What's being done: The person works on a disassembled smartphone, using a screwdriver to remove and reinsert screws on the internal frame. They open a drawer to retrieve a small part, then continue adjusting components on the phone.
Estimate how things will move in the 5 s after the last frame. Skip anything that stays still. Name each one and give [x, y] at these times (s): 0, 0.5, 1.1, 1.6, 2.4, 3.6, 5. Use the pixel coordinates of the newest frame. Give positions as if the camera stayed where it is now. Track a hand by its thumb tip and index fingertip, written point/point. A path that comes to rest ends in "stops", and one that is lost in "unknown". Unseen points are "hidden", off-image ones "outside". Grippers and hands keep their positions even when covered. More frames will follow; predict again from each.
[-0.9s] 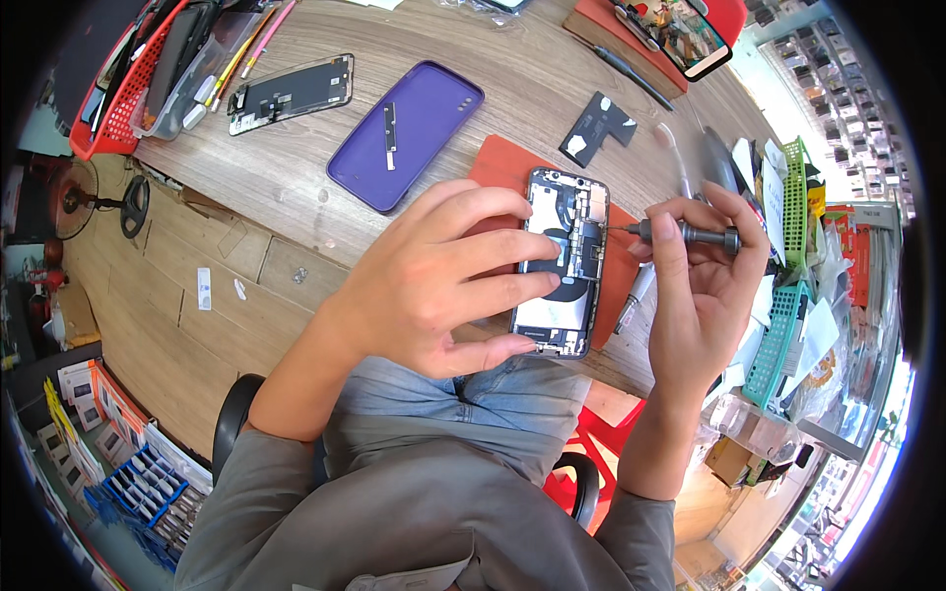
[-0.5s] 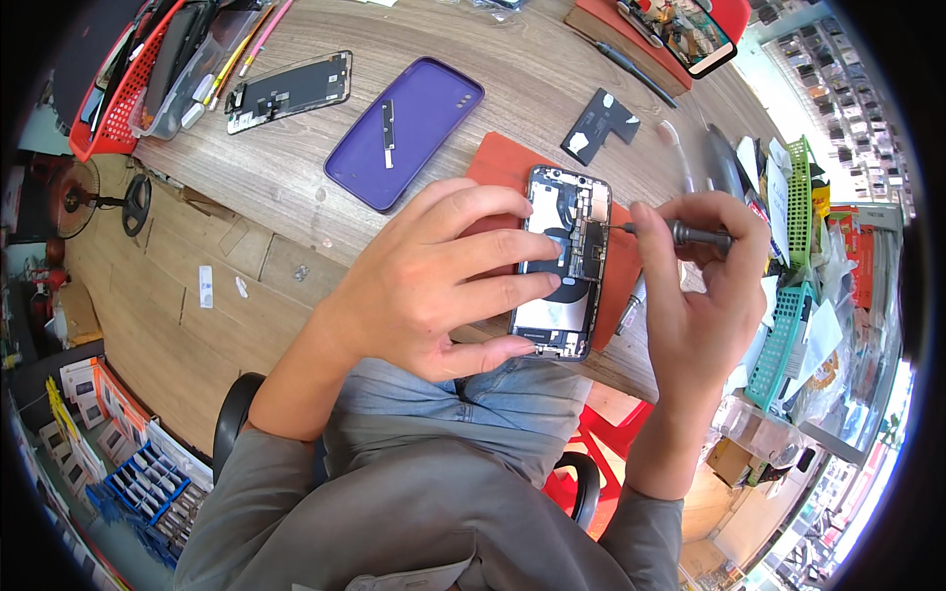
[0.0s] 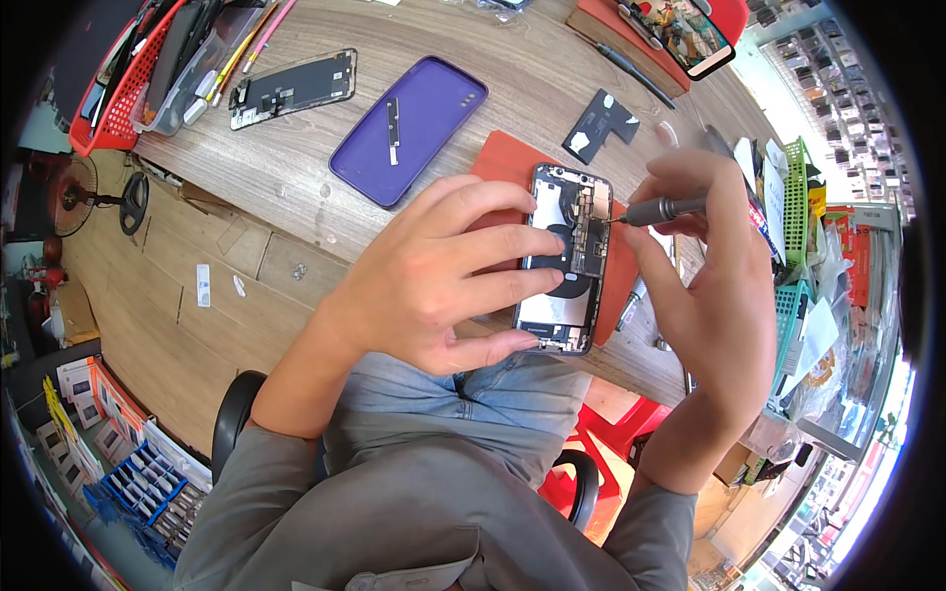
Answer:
dark gray precision screwdriver: [665, 210] [681, 250] hidden hidden hidden hidden hidden
silver-gray precision screwdriver: [633, 300] [633, 300] [634, 298] [717, 278] [670, 236] [673, 209] [672, 215]
left hand: [511, 336]/[542, 283] [506, 338]/[543, 279] [499, 333]/[544, 290] [512, 359]/[555, 274] [523, 371]/[563, 270] stops
right hand: [615, 216]/[660, 178] [680, 271]/[681, 259] [645, 307]/[639, 280] [691, 271]/[741, 243] [642, 216]/[675, 202] [624, 213]/[661, 181] [640, 220]/[674, 188]

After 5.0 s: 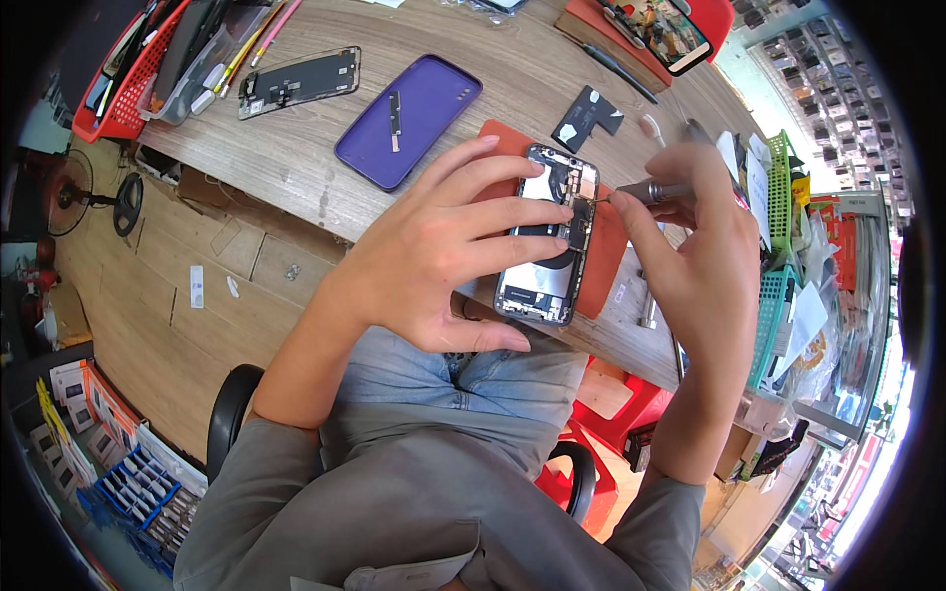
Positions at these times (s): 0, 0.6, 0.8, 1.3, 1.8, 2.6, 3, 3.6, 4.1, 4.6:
silver-gray precision screwdriver: [655, 192] [654, 184] [648, 138] [615, 114] [636, 130] [665, 154] [655, 243] stops
white smartphone with black screen: hidden hidden hidden [691, 356] [691, 356] [691, 356] [691, 356] [691, 356] [690, 322] [709, 319]
left hand: [518, 347]/[552, 248] [516, 343]/[546, 244] [521, 332]/[540, 248] [526, 332]/[542, 250] [530, 328]/[544, 249] [528, 324]/[540, 250] [518, 315]/[536, 246] [506, 285]/[521, 212] [489, 259]/[500, 195] [440, 399]/[447, 363]
right hand: [626, 200]/[656, 169] [640, 214]/[651, 193] [614, 217]/[617, 199] [608, 203]/[609, 195] [605, 203]/[604, 187] [628, 232]/[634, 217] [674, 260]/[674, 240] [642, 291]/[670, 258] [668, 347]/[708, 305] [686, 341]/[730, 304]

